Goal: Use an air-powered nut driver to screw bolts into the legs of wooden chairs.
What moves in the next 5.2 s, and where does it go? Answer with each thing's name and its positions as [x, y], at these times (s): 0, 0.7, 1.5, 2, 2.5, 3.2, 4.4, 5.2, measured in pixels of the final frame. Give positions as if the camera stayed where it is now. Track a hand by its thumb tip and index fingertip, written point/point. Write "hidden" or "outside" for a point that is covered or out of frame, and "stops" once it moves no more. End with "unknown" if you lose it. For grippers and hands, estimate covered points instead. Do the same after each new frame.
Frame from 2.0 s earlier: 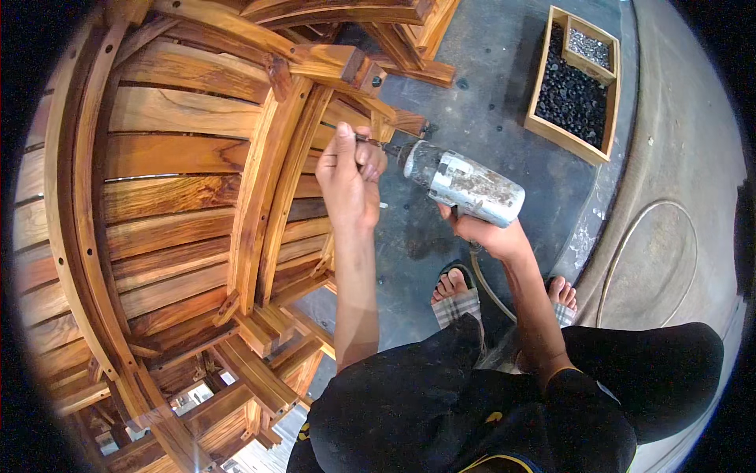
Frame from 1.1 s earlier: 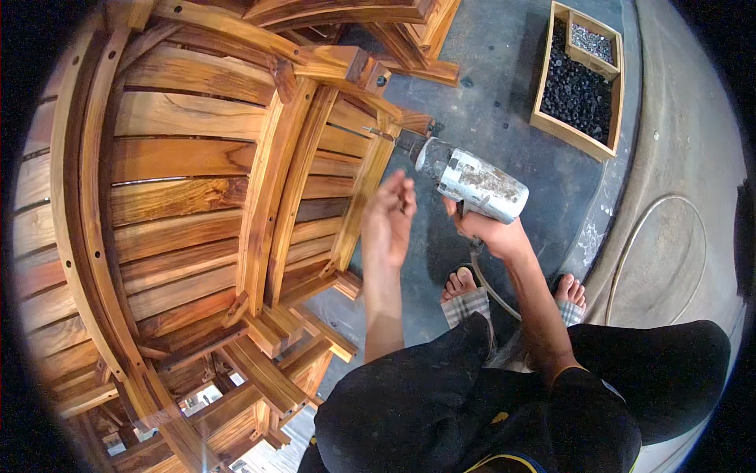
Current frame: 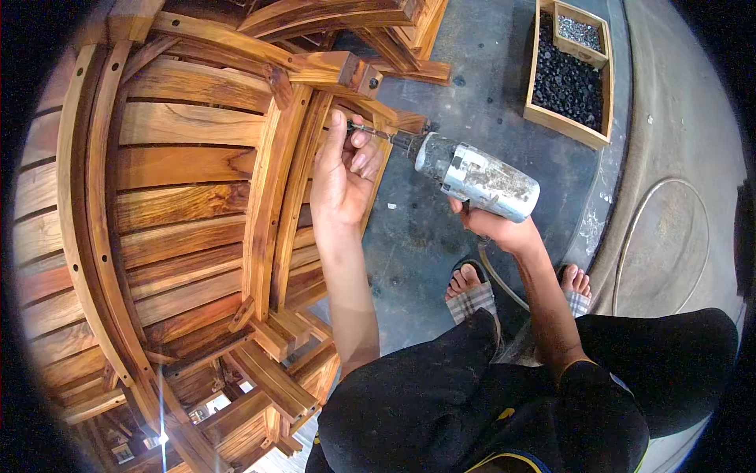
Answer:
silver pneumatic nut driver with air hose: [478, 180] [476, 165] [468, 117] [468, 115] [467, 106] [462, 102] [457, 97] [458, 97]
black plastic foot cap with screw: [352, 125] [356, 105] [360, 81] [359, 79] [359, 76] stops
left hand: [329, 116]/[354, 120] [364, 102]/[378, 109] [359, 94]/[373, 72] [359, 95]/[372, 70] [434, 225]/[442, 205] [449, 237]/[457, 222] [453, 241]/[460, 230] [450, 242]/[458, 230]
right hand: [469, 215]/[457, 198] [471, 200]/[462, 179] [460, 158]/[452, 132] [459, 157]/[448, 131] [465, 158]/[453, 137] [459, 147]/[448, 129] [447, 135]/[442, 124] [457, 147]/[443, 125]

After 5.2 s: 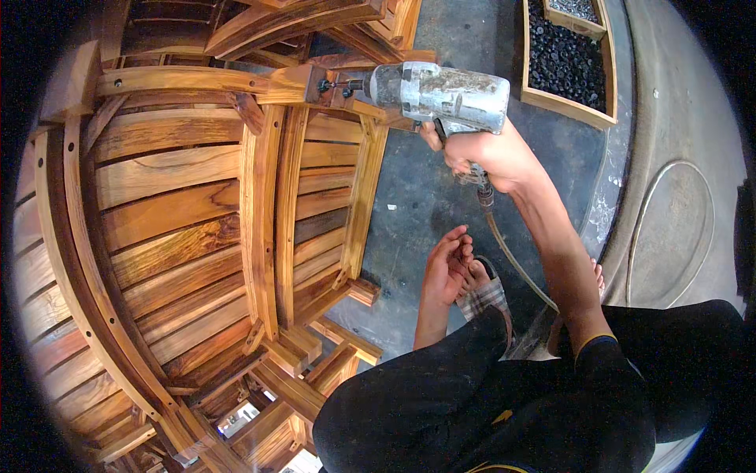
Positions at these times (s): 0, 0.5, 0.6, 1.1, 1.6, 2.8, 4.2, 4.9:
silver pneumatic nut driver with air hose: [442, 98] [471, 138] [471, 144] [468, 161] stops
left hand: [454, 241]/[462, 228] [450, 229]/[458, 218] [450, 224]/[461, 215] [457, 205]/[469, 196] [481, 206]/[496, 201] [484, 205]/[496, 200] [503, 205]/[510, 205] [510, 95]/[521, 101]
right hand: [448, 154]/[429, 130] [483, 161]/[485, 136] [488, 163]/[488, 143] [544, 96]/[540, 87] [561, 74]/[560, 64] [557, 72]/[561, 70] outside/[568, 2] [550, 8]/[561, 41]

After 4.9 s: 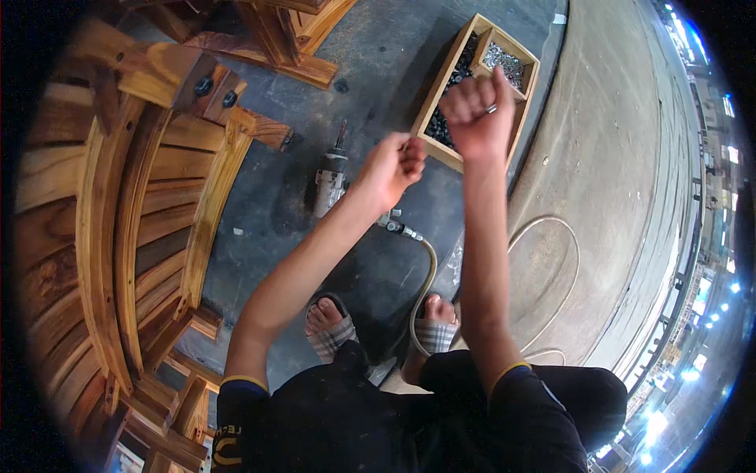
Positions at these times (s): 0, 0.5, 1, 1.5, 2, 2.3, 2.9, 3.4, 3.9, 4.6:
handful of silver screws: [490, 110] [416, 185] [418, 197] [411, 188] [398, 236] [380, 223] [377, 219] [376, 228] [370, 226] [366, 229]
left hand: [404, 135]/[414, 145] [419, 157]/[435, 160] [422, 156]/[441, 164] [419, 165]/[434, 172] [405, 209]/[418, 224] [392, 206]/[408, 208] [384, 205]/[402, 201] [381, 215]/[402, 211] [373, 214]/[391, 208] [370, 215]/[385, 209]
right hand: [499, 72]/[491, 106] [434, 132]/[424, 172] [427, 148]/[423, 178] [461, 127]/[461, 144] [462, 76]/[465, 62] [459, 76]/[461, 59] [460, 79]/[458, 66] stops

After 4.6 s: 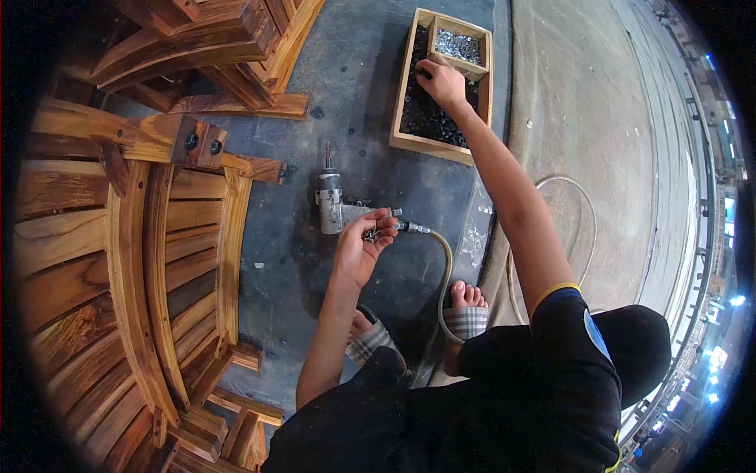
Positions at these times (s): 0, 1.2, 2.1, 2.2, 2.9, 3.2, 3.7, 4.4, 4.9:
handful of silver screws: [371, 235] [372, 198] [390, 207] [385, 207] [394, 187] hidden hidden hidden hidden
handful of black plastic foot caps: hidden hidden [454, 99] [454, 99] [440, 126] [415, 157] [400, 187] [393, 201] [391, 215]
left hand: [371, 222]/[384, 213] [360, 176]/[381, 181] [393, 188]/[408, 193] [389, 187]/[404, 191] [398, 167]/[409, 169] [402, 152]/[404, 157] [397, 159]/[401, 167] [393, 181]/[412, 168] [395, 196]/[415, 180]
right hand: [417, 76]/[417, 65] [389, 183]/[389, 177] [468, 78]/[461, 88] [469, 79]/[459, 87] [459, 97]/[440, 108] [432, 116]/[412, 137] [425, 134]/[409, 160] [463, 114]/[451, 134] [461, 46]/[467, 41]

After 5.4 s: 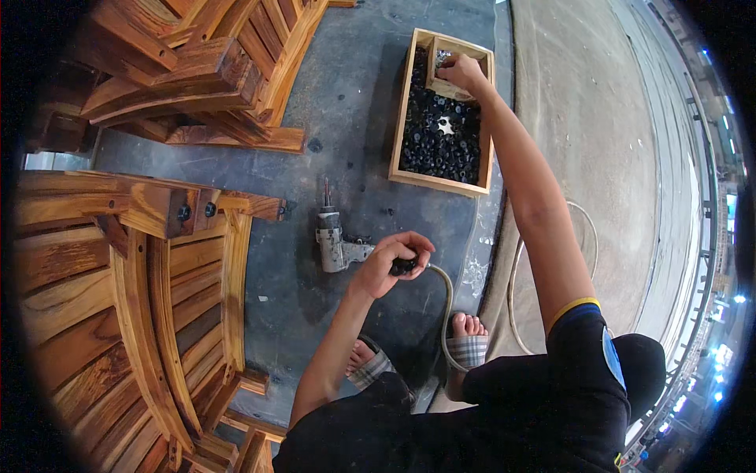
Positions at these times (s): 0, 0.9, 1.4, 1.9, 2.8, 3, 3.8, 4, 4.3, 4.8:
silver pneumatic nut driver with air hose: [335, 248] [335, 248] [335, 248] [335, 248] [335, 248] [337, 244] [350, 229] [420, 231] [454, 277] [403, 254]
handful of black plastic foot caps: [403, 265] [396, 242] [394, 223] [362, 275] [352, 288] [347, 315] [342, 347] [343, 340] [343, 340] [345, 329]
left hand: [414, 247]/[430, 248] [394, 220]/[409, 224] [391, 194]/[408, 198] [361, 257]/[381, 249] [351, 265]/[359, 269] [349, 295]/[359, 287] [338, 320]/[359, 311] [337, 318]/[350, 327] [335, 319]/[344, 328] [337, 312]/[346, 309]
right hand: [437, 73]/[442, 66] [472, 58]/[471, 57] [397, 207]/[393, 203] [409, 209]/[410, 200] [390, 238]/[386, 212] [373, 250]/[364, 223] [357, 265]/[338, 230] [386, 264]/[377, 219] [412, 298]/[394, 243] [394, 272]/[389, 243]

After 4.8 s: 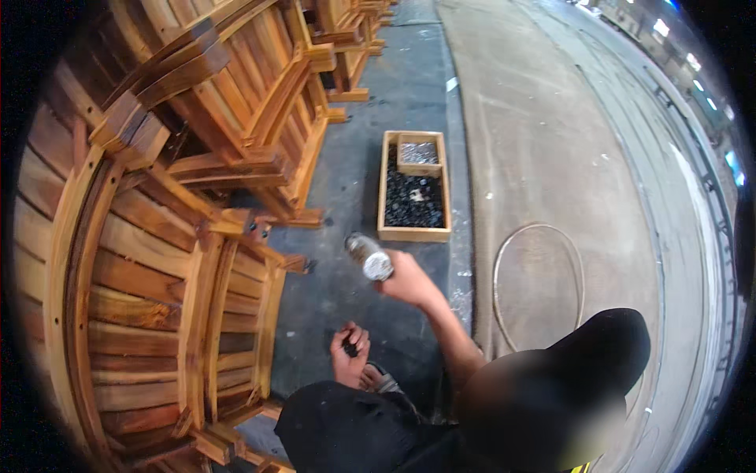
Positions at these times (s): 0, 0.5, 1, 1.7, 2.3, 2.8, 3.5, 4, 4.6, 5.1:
silver pneumatic nut driver with air hose: [371, 259] [374, 277] [376, 279] [373, 284] [319, 269] [258, 277] [327, 216] [295, 246] [324, 227] [330, 215]
handful of black plastic foot caps: [350, 346] [360, 343] [350, 343] [327, 332] [270, 291] [190, 304] [208, 225] [196, 241] [220, 223] [202, 238]
left hand: [343, 332]/[349, 329] [346, 319]/[362, 328] [346, 324]/[359, 328] [322, 312]/[331, 310] [259, 265]/[273, 261] [167, 274]/[188, 270] [201, 161]/[240, 176] [187, 181]/[221, 167] [203, 174]/[237, 157] [188, 209]/[202, 203]
right hand: [374, 283]/[370, 266] [382, 296]/[383, 286] [380, 299]/[388, 296] [380, 302]/[380, 294] [331, 299]/[323, 284] [278, 313]/[261, 295] [326, 275]/[303, 245] [302, 288]/[281, 250] [305, 278]/[297, 253] [321, 271]/[307, 239]

